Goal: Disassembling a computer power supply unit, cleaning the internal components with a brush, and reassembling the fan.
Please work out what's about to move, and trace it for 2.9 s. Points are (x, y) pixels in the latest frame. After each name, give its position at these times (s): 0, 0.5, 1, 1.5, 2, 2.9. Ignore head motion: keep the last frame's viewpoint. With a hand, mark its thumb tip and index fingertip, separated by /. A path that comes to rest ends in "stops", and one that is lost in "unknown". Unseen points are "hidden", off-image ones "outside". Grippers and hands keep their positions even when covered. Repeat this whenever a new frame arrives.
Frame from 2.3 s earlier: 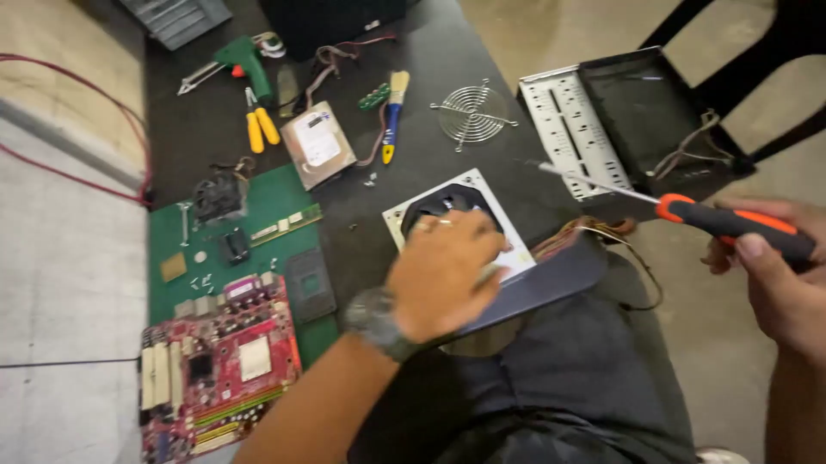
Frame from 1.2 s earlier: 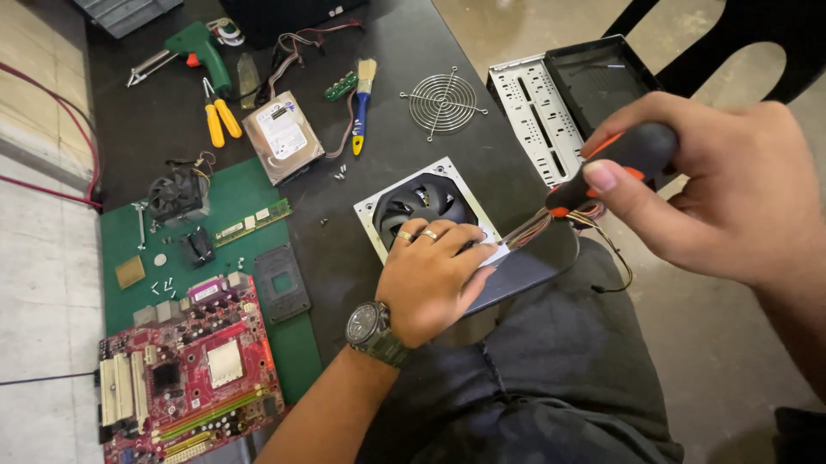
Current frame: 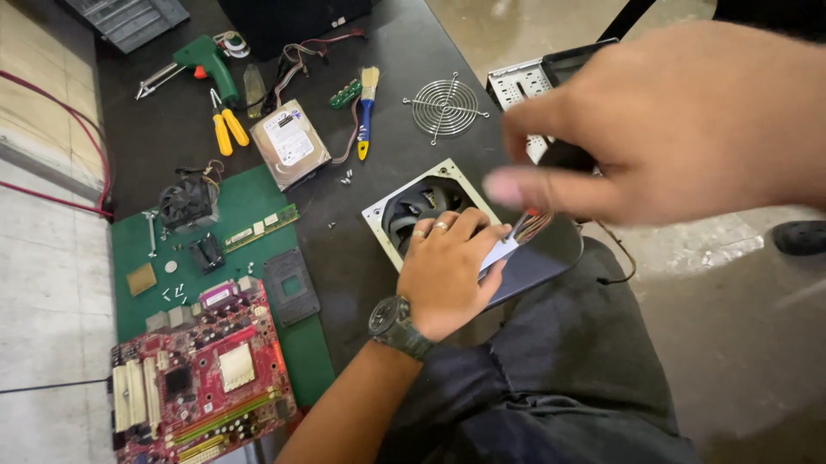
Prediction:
orange and black screwdriver: (558, 160) (543, 184) (531, 200) (547, 184) (547, 188) (554, 179)
left hand: (501, 262)/(506, 230) (499, 261)/(505, 232) (505, 261)/(503, 235) (502, 258)/(502, 238) (507, 256)/(504, 237) (511, 248)/(507, 238)
right hand: (498, 196)/(549, 174) (567, 202)/(522, 182) (522, 179)/(573, 132) (530, 230)/(528, 150) (594, 207)/(532, 173) (568, 222)/(529, 146)

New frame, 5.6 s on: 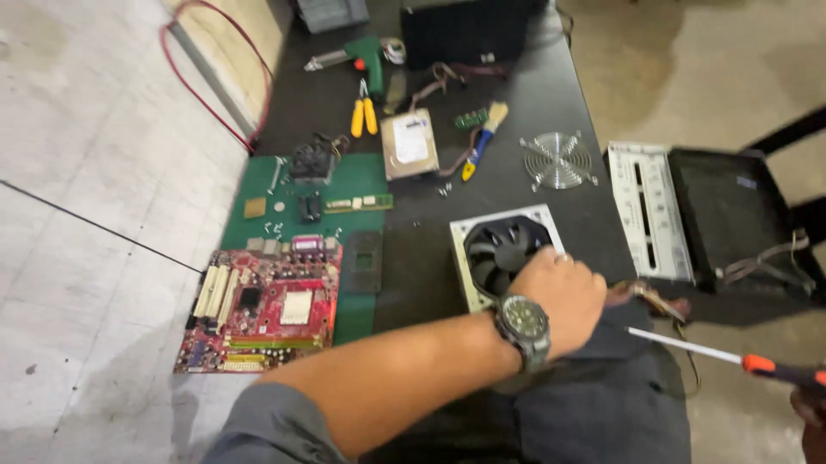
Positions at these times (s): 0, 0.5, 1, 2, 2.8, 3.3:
orange and black screwdriver: hidden hidden hidden (804, 336) (718, 277) (694, 276)
left hand: (594, 296)/(586, 296) (589, 296)/(585, 290) (595, 305)/(587, 301) (591, 301)/(588, 301) (583, 317)/(580, 299) (581, 317)/(577, 300)

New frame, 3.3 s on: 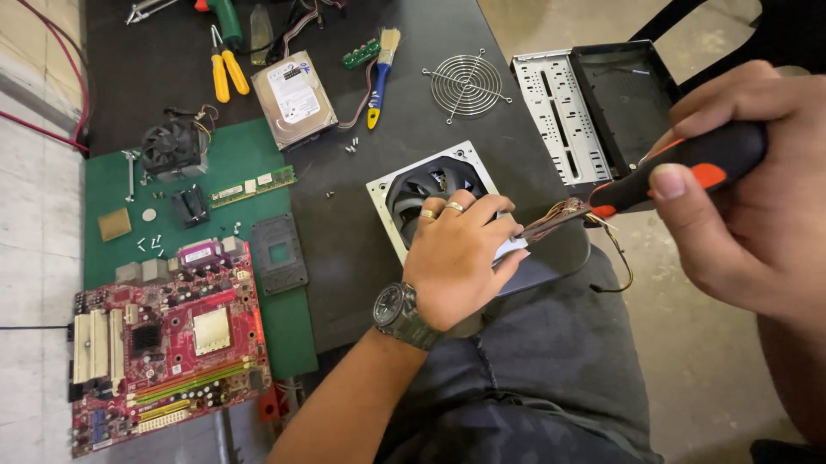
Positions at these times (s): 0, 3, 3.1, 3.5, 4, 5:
orange and black screwdriver: (632, 191) hidden (627, 206) (506, 233) (484, 234) (448, 256)
power supply unit with black fan: (439, 204) (438, 223) stops
left hand: (521, 254)/(513, 237) (427, 285)/(409, 246) (443, 295)/(421, 251) (430, 294)/(425, 263) stops

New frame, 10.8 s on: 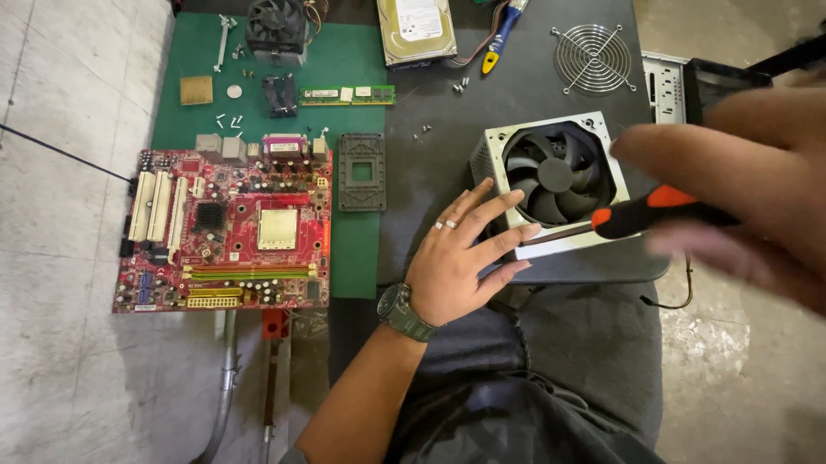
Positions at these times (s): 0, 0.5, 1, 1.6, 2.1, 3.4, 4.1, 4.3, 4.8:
orange and black screwdriver: hidden hidden (594, 331) (495, 393) (718, 333) outside (642, 182) (645, 190) (639, 200)
power supply unit with black fan: (552, 186) (557, 186) (554, 186) (569, 183) (581, 186) (578, 188) (552, 181) stops
left hand: (527, 261)/(537, 225) (528, 260)/(539, 225) (524, 260)/(537, 225) (537, 260)/(551, 226) (548, 258)/(535, 253) (546, 246)/(528, 223) (530, 254)/(529, 228) stops

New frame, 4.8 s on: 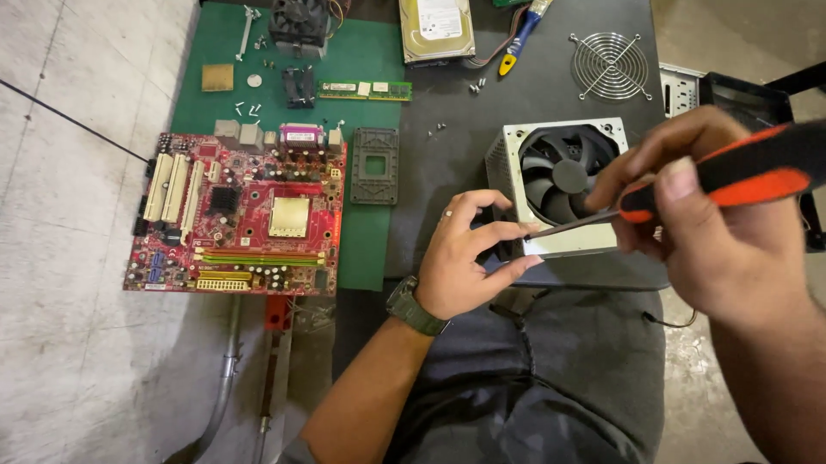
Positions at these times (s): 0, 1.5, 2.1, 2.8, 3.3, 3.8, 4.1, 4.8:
orange and black screwdriver: (652, 200) (650, 199) (642, 209) (662, 206) (666, 204) (664, 199) (663, 198) (684, 206)
power supply unit with black fan: (563, 186) (563, 185) (570, 189) (574, 193) (585, 189) (585, 188) (596, 184) (589, 184)
left hand: (536, 255)/(534, 227) (534, 253)/(533, 225) (536, 256)/(534, 229) (536, 252)/(538, 232) (535, 243)/(543, 234) (542, 241)/(521, 241) (544, 227)/(529, 236) (535, 243)/(536, 237)
right hand: (662, 166)/(644, 172) (621, 206)/(700, 115) (669, 161)/(671, 114) (627, 225)/(671, 141) (752, 186)/(716, 149) unknown

